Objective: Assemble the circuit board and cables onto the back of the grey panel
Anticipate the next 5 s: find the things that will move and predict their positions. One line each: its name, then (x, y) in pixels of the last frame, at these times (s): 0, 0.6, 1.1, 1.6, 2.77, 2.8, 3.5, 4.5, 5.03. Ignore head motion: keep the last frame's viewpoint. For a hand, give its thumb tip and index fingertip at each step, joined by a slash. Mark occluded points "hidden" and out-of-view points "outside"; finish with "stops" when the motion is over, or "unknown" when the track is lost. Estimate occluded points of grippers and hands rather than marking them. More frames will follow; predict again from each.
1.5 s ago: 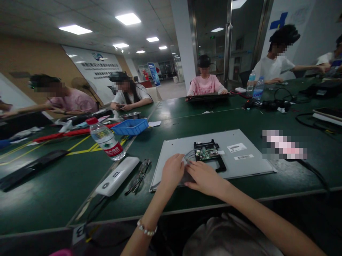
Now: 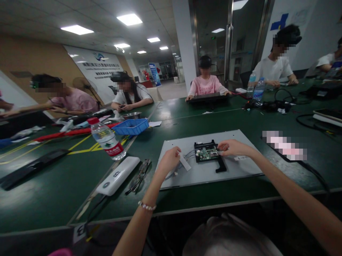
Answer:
long white tape strip: (184, 162) (179, 157) stops
left hand: (178, 156)/(181, 152) (181, 146)/(183, 143) (199, 142)/(199, 145) (209, 142)/(209, 144) (209, 141)/(211, 140) (209, 142)/(212, 141) (217, 154)/(223, 153) (199, 144)/(203, 142) (179, 152)/(179, 144)
right hand: (221, 155)/(218, 150) (227, 149)/(225, 148) (227, 149)/(225, 149) (227, 150)/(224, 149) (223, 148)/(221, 149) (223, 148)/(221, 149) (221, 151)/(219, 151) stops

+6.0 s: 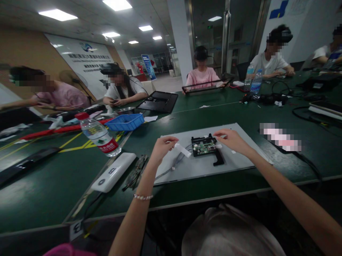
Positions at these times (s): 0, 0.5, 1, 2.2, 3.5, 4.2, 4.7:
long white tape strip: (183, 150) (180, 153) hidden (185, 161) (182, 155) (176, 150) (171, 147)
left hand: (177, 142)/(178, 141) (178, 152)/(180, 146) (182, 160)/(186, 156) (184, 157)/(181, 158) (175, 148)/(180, 148) (195, 137)/(196, 134) (204, 131)/(205, 133)
right hand: (217, 138)/(212, 137) (186, 171)/(182, 161) (182, 188)/(181, 167) (185, 188)/(185, 170) (220, 147)/(216, 143) (225, 141)/(223, 140) (224, 141)/(222, 141)

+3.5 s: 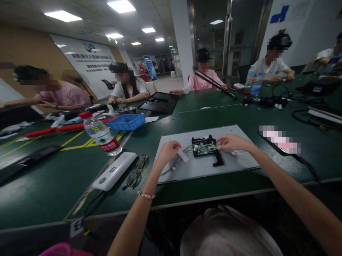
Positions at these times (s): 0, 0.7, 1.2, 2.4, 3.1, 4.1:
long white tape strip: (183, 155) (177, 151) (173, 148) stops
left hand: (176, 148)/(181, 148) (196, 138)/(196, 135) (205, 133)/(206, 134) (200, 159)/(197, 134) (201, 160)/(197, 135) (206, 158)/(203, 136)
right hand: (220, 148)/(217, 144) (225, 142)/(224, 142) (224, 142)/(222, 142) (210, 136)/(208, 133) (206, 136)/(208, 138) (225, 145)/(221, 141)

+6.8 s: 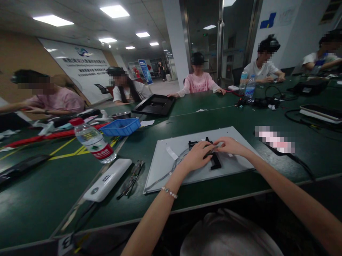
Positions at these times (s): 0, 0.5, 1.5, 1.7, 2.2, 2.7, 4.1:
left hand: (211, 155)/(216, 149) (205, 141)/(205, 140) (206, 138)/(207, 135) (199, 146)/(195, 132) (199, 158)/(193, 136) stops
right hand: (216, 150)/(213, 146) (218, 148)/(215, 147) (220, 143)/(218, 144) (218, 141)/(216, 139) (215, 139)/(215, 142) (197, 139)/(197, 140) (212, 139)/(209, 139)

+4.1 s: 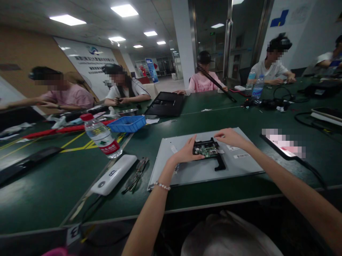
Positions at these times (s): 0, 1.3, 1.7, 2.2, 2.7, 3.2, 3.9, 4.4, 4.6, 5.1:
left hand: (203, 158)/(197, 135) (214, 157)/(218, 148) (215, 155)/(220, 149) (201, 141)/(202, 137) (214, 152)/(217, 146) (217, 157)/(222, 149) (216, 156)/(220, 151) (212, 152)/(215, 144) (194, 141)/(194, 135) (174, 149)/(175, 144)
right hand: (216, 139)/(213, 139) (227, 146)/(225, 147) (226, 149)/(224, 146) (226, 147)/(225, 146) (221, 150)/(220, 150) stops

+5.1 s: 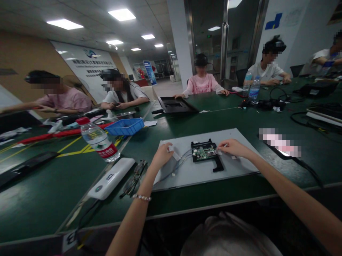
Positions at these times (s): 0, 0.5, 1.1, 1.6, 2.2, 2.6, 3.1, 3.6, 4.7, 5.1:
long white tape strip: (174, 153) (176, 150) (182, 160) (182, 160) (183, 162) (183, 164) (184, 164) (182, 160) (174, 160) hidden
left hand: (173, 151)/(173, 146) (174, 147)/(174, 148) (177, 152)/(180, 149) (181, 161)/(182, 156) (181, 159)/(181, 156) (181, 157)/(181, 157) (181, 158)/(182, 157) (178, 152)/(177, 148) (174, 152)/(178, 148) (180, 148)/(183, 142)
right hand: (220, 149)/(218, 151) (218, 147)/(217, 148) (195, 162)/(189, 160) (188, 166)/(187, 167) (185, 198)/(184, 173) (186, 201)/(186, 175) (187, 199)/(187, 177) (217, 142)/(215, 143) (220, 154)/(218, 154) (226, 147)/(224, 147)

